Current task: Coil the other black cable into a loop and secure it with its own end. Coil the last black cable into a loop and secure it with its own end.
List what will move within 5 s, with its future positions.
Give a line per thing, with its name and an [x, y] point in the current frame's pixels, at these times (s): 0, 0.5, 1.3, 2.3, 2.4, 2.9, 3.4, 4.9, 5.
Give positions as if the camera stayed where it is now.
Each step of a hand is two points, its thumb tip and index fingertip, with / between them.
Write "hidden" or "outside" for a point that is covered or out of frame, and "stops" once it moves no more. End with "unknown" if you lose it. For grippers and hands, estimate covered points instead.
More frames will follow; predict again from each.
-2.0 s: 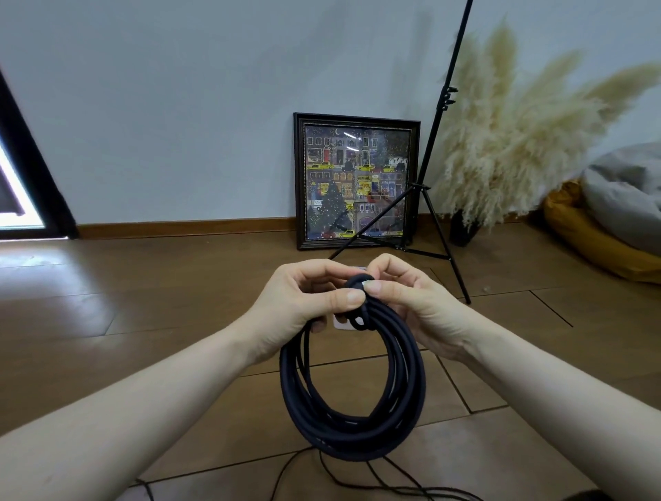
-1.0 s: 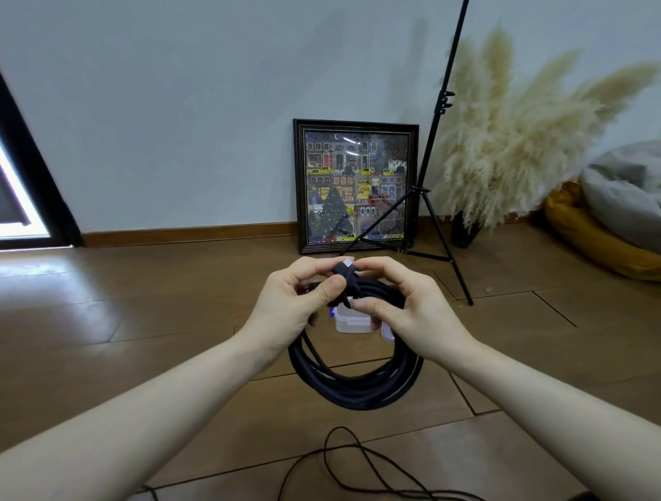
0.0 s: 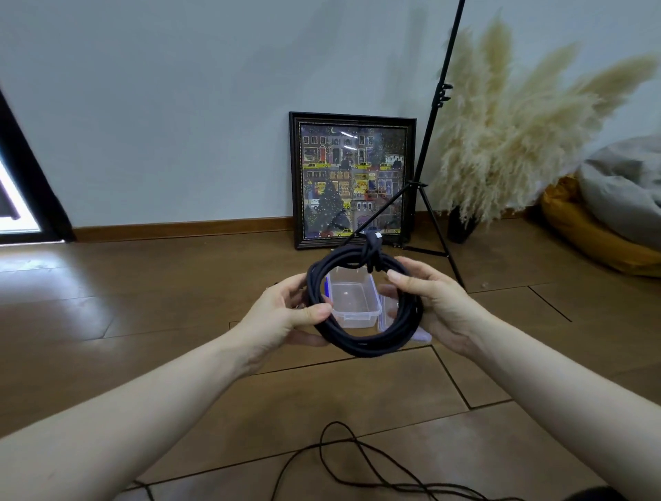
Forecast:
thick black coiled cable: [365, 299] [342, 297] [293, 333] [287, 335] stops
thin black cable: [359, 456] [359, 456] [359, 456] [359, 456] [359, 456] [359, 456] [359, 456] [270, 463] [311, 442]
left hand: [333, 314]/[335, 282] [315, 316]/[305, 278] [279, 339]/[270, 329] [281, 341]/[255, 325] [281, 340]/[255, 324] [267, 362]/[254, 339] [227, 427]/[232, 398] [155, 434]/[149, 445] [184, 411]/[181, 417]
right hand: [388, 282]/[384, 262] [365, 314]/[368, 287] [308, 337]/[310, 323] [294, 342]/[308, 318] [295, 341]/[304, 316] [287, 360]/[287, 333] [282, 415]/[273, 384] [216, 412]/[212, 413] [251, 392]/[241, 393]

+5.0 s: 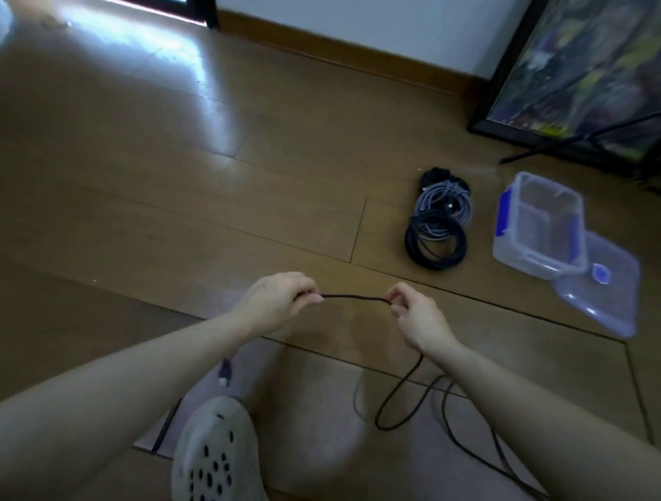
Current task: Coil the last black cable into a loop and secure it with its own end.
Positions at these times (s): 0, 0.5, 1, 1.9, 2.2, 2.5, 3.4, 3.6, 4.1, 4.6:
thin black cable: [415, 367] [606, 395] outside outside outside outside outside outside outside outside
left hand: [321, 295]/[314, 298] outside/[660, 298] outside outside outside outside unknown
right hand: [398, 306]/[385, 302] outside outside outside outside outside outside outside outside outside

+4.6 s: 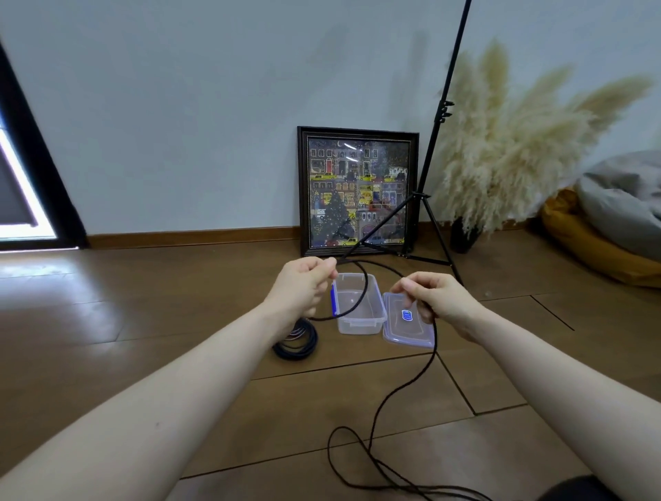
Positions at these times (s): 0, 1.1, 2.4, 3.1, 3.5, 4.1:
thin black cable: [421, 372] [487, 351] [394, 346] [387, 330] [396, 330] [390, 316]
left hand: [333, 259]/[334, 278] [240, 259]/[252, 273] [353, 277]/[355, 299] [357, 277]/[362, 302] [367, 296]/[360, 313] [353, 256]/[348, 289]
right hand: [402, 281]/[392, 292] [450, 297]/[449, 301] [359, 298]/[368, 295] [390, 281]/[385, 291] [391, 282]/[398, 305] [379, 277]/[373, 294]

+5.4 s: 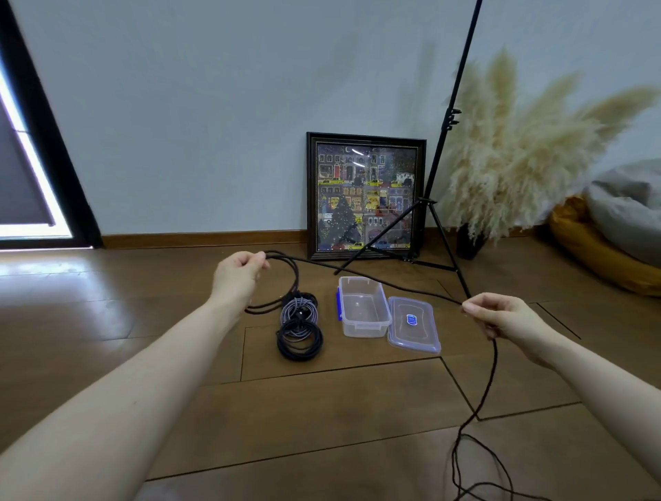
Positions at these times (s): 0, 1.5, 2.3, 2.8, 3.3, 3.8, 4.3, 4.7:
thin black cable: [413, 290] [388, 339] [392, 333] [403, 323] [384, 311] [381, 281] [377, 281] [375, 330]
left hand: [260, 252]/[270, 266] [366, 284]/[376, 312] [371, 272]/[362, 292] [376, 274]/[380, 299] [359, 263]/[359, 283] [283, 257]/[290, 273] [244, 263]/[254, 276] [287, 273]/[293, 290]
right hand: [462, 308]/[460, 314] [381, 283]/[381, 296] [388, 290]/[386, 311] [404, 289]/[414, 305] [398, 292]/[391, 305] [427, 299]/[429, 307] [456, 297]/[458, 302] [432, 306]/[437, 317]

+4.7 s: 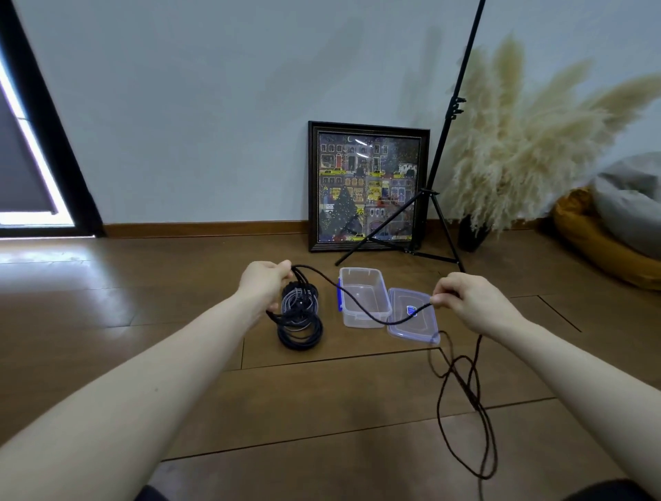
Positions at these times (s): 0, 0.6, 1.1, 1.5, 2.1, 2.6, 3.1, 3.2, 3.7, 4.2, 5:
thin black cable: [374, 318] [371, 331] [376, 338] [378, 329] [374, 325] [383, 328] [383, 312] [385, 311] [384, 308] [371, 275] [372, 329]
left hand: [286, 261]/[292, 278] [339, 269]/[343, 286] [365, 271]/[367, 289] [376, 273]/[373, 297] [377, 267]/[365, 283] [380, 283]/[364, 290] [365, 250]/[359, 271] [362, 248]/[374, 273] [368, 261]/[372, 280] [291, 254]/[297, 268] [296, 258]/[304, 271]
right hand: [431, 295]/[436, 306] [379, 287]/[387, 310] [383, 270]/[387, 294] [395, 269]/[399, 294] [375, 302]/[370, 281] [401, 300]/[389, 303] [397, 265]/[393, 285] [403, 265]/[402, 283] [402, 270]/[389, 281] [441, 295]/[445, 307] [434, 307]/[442, 324]

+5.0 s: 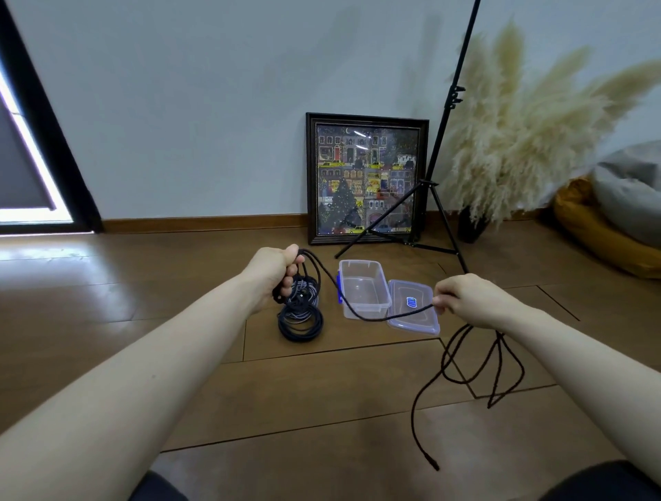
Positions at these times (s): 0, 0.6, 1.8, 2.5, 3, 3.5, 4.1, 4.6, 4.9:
thin black cable: [372, 319] [364, 323] [369, 319] [371, 318] [375, 301] [392, 285] [387, 303] [387, 312] [390, 315]
left hand: [295, 249]/[303, 262] [354, 284]/[360, 298] [339, 258]/[341, 270] [370, 276]/[365, 282] [331, 267]/[328, 274] [340, 274]/[339, 277] [324, 289]/[322, 286] [311, 267]/[309, 272] [314, 270]/[312, 272]
right hand: [434, 296]/[441, 313] [370, 296]/[379, 313] [389, 289]/[394, 304] [377, 260]/[376, 280] [406, 278]/[397, 285] [434, 260]/[426, 267] [408, 257]/[418, 265] [436, 264]/[427, 284] [431, 274]/[429, 294]

